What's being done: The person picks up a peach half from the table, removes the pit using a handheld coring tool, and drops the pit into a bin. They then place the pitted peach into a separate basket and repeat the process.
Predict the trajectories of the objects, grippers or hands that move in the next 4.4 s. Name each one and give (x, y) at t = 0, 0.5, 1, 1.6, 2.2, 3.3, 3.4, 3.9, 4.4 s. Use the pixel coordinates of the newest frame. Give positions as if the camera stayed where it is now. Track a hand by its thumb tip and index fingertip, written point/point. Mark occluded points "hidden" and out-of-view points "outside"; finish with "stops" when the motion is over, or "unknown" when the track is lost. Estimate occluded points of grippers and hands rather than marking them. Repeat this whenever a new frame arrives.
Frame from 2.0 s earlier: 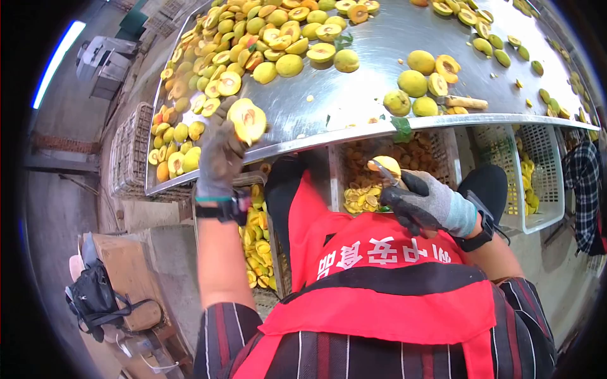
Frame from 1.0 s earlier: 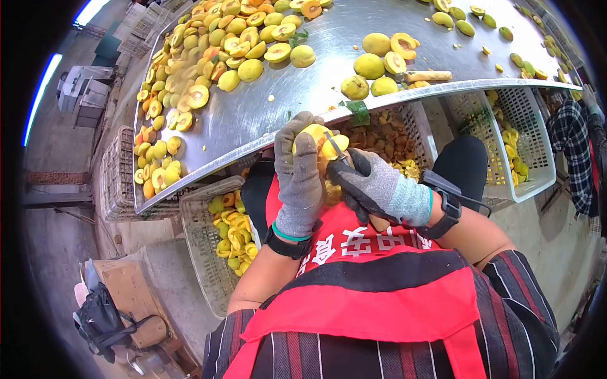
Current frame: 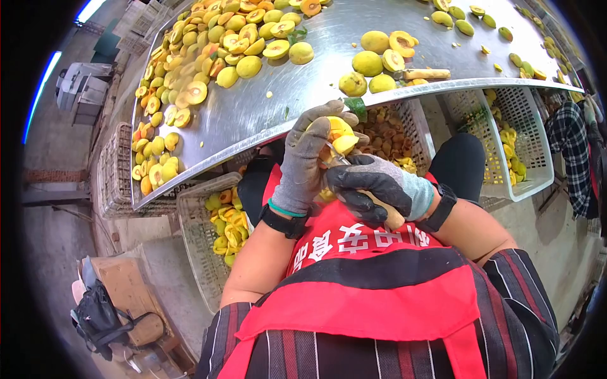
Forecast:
yellow peach half: (330, 131) (258, 165) hidden hidden hidden hidden hidden hidden hidden
loop coring tool with brown wooden handle: (365, 194) (382, 181) (366, 178) (313, 156) (320, 180) (348, 197) (349, 196) (341, 188) (343, 185)
yellow peach half: (170, 171) (170, 171) (165, 166) (269, 145) (298, 151) (316, 150) (314, 150) (307, 142) (311, 134)
left hand: (320, 119)/(339, 105) (217, 154)/(260, 133) (177, 162)/(164, 163) (232, 132)/(264, 113) (270, 129)/(295, 127) (303, 128)/(321, 129) (296, 130)/(318, 129) (280, 119)/(308, 115) (289, 112)/(308, 106)
right hand: (337, 174)/(344, 191) (367, 165)/(372, 186) (349, 161)/(352, 174) (296, 163)/(310, 154) (309, 184)/(313, 173) (313, 175)/(318, 195) (314, 168)/(317, 191) (312, 153)/(310, 176) (316, 149)/(311, 174)

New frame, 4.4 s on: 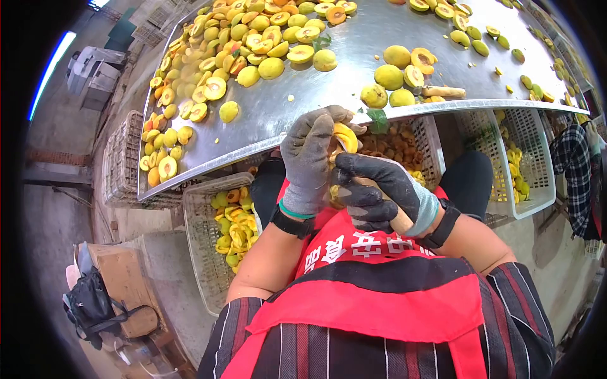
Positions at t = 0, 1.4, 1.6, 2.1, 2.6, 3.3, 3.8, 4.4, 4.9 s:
loop coring tool with brown wooden handle: (372, 191) (385, 191) (389, 187) (389, 185) (361, 181) (352, 179) (348, 182) (364, 176) (344, 176)
yellow peach half: (342, 140) (329, 138) (277, 157) hidden hidden hidden hidden hidden hidden
peach pit with yellow flesh: hidden (360, 141) (366, 163) (368, 161) (336, 141) hidden hidden hidden hidden
yellow-green peach half: (230, 111) (230, 111) (230, 111) (226, 107) (299, 141) (321, 167) (311, 163) (301, 168) (307, 167)
left hand: (324, 117)/(341, 113) (303, 115)/(327, 109) (232, 144)/(272, 129) (234, 108)/(221, 96) (273, 129)/(306, 120) (301, 152)/(329, 147) (308, 159)/(319, 151) (268, 151)/(310, 147) (276, 150)/(312, 140)
right hand: (348, 155)/(344, 179) (374, 159)/(370, 183) (375, 186)/(379, 200) (372, 185)/(380, 197) (343, 167)/(342, 184) (343, 181)/(355, 171) (336, 180)/(340, 182) (343, 158)/(344, 176) (329, 183)/(341, 185)

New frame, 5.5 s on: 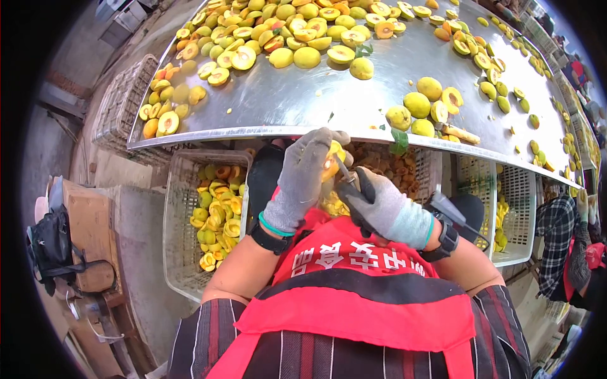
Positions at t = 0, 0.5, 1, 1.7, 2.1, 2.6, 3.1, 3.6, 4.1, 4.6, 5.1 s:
loop coring tool with brown wooden handle: (352, 185) (348, 189) (348, 188) (390, 136) (408, 112) (384, 108) (357, 104) (357, 104) (357, 104) hidden hidden
yellow-green peach half: (331, 160) (342, 164) (345, 169) (358, 131) (361, 145) (329, 157) (313, 164) (332, 157) (332, 154) (331, 153) (326, 153)
loop coring tool with pale wooden handle: (459, 134) (459, 134) (459, 134) (459, 134) (459, 134) (449, 131) (461, 117) (401, 177) (359, 168) (354, 164) (347, 168)
left hand: (324, 131)/(347, 141) (337, 138)/(355, 148) (318, 178)/(324, 188) (293, 191)/(273, 199) (320, 140)/(313, 118) (360, 154)/(354, 153) (285, 147)/(298, 130) (307, 127)/(348, 136) (308, 125)/(343, 131) (311, 124)/(338, 128) (311, 123)/(334, 131)
right hand: (340, 190)/(347, 194) (345, 195)/(351, 179) (344, 201)/(345, 186) (380, 135)/(378, 137) (407, 119)/(413, 113) (456, 132)/(458, 124) (476, 100)/(462, 92) (398, 155)/(386, 162) (353, 181)/(364, 161) (352, 181)/(364, 162) (342, 183)/(355, 167)

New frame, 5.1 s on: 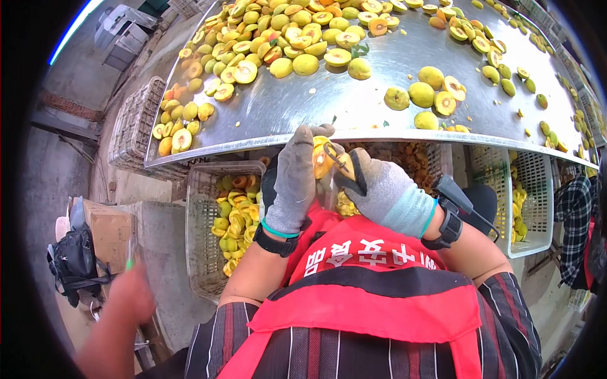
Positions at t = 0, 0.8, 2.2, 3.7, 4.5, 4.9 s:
loop coring tool with pale wooden handle: (348, 170) (337, 184) (398, 181) (380, 188) (367, 151) (373, 168)
yellow peach half: (181, 140) (181, 140) (181, 140) (230, 100) (335, 144) (324, 159)
left hand: (304, 131)/(330, 135) (315, 134)/(337, 144) (171, 143)/(163, 143) (213, 99)/(206, 93) (305, 143)/(320, 117) (293, 138)/(334, 138)
right hand: (343, 184)/(354, 168) (331, 198)/(335, 172) (391, 191)/(394, 185) (372, 196)/(375, 188) (365, 127)/(352, 127) (362, 180)/(366, 159)

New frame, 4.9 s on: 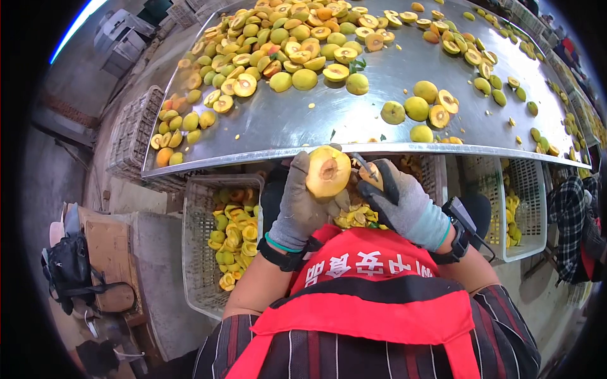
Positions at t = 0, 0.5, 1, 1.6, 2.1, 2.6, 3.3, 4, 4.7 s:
loop coring tool with pale wooden handle: (375, 180) (358, 184) (353, 195) (349, 200) (352, 204) (357, 205) (359, 203) (416, 206) (429, 179)
yellow peach half: (327, 171) (332, 168) (332, 172) (331, 174) (336, 179) (338, 175) (338, 160) hidden hidden
blemished yellow-green peach half: (393, 113) (393, 113) (393, 113) (393, 113) (393, 113) (393, 113) (393, 113) (393, 113) (375, 123)
left hand: (299, 151)/(337, 151) (322, 160)/(334, 144) (319, 154)/(339, 145) (323, 152)/(336, 146) (340, 159)/(352, 162) (333, 152)/(347, 154) (322, 148)/(336, 133) (229, 171)/(222, 159) (367, 97)/(394, 106)
right hand: (364, 191)/(368, 172) (349, 199)/(360, 181) (346, 211)/(353, 190) (338, 211)/(342, 191) (339, 215)/(339, 200) (340, 216)/(339, 216) (342, 198)/(341, 204) (408, 194)/(399, 208) (422, 174)/(413, 172)

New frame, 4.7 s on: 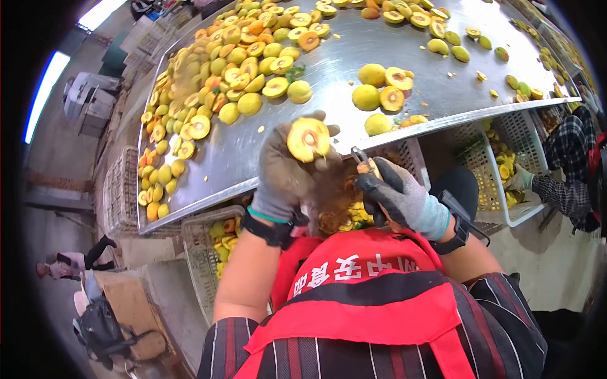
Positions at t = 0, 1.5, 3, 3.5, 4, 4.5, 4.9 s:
loop coring tool with pale wooden handle: (376, 184) (334, 219) (318, 213) (318, 209) (320, 216) (330, 231) (332, 230)
blemished yellow-green peach half: (308, 138) (283, 177) (298, 191) (303, 186) (306, 194) (310, 189) (311, 187)
left hand: (283, 120)/(319, 116) (248, 169)/(276, 149) (276, 173)/(295, 165) (284, 166)/(295, 162) (300, 173)/(316, 175) (296, 169)/(316, 164) (286, 169)/(310, 160)
right hand: (364, 183)/(358, 181) (314, 215)/(316, 213) (302, 232)/(296, 211) (322, 231)/(322, 209) (310, 229)/(307, 217) (316, 242)/(313, 249) (309, 219)/(316, 233)

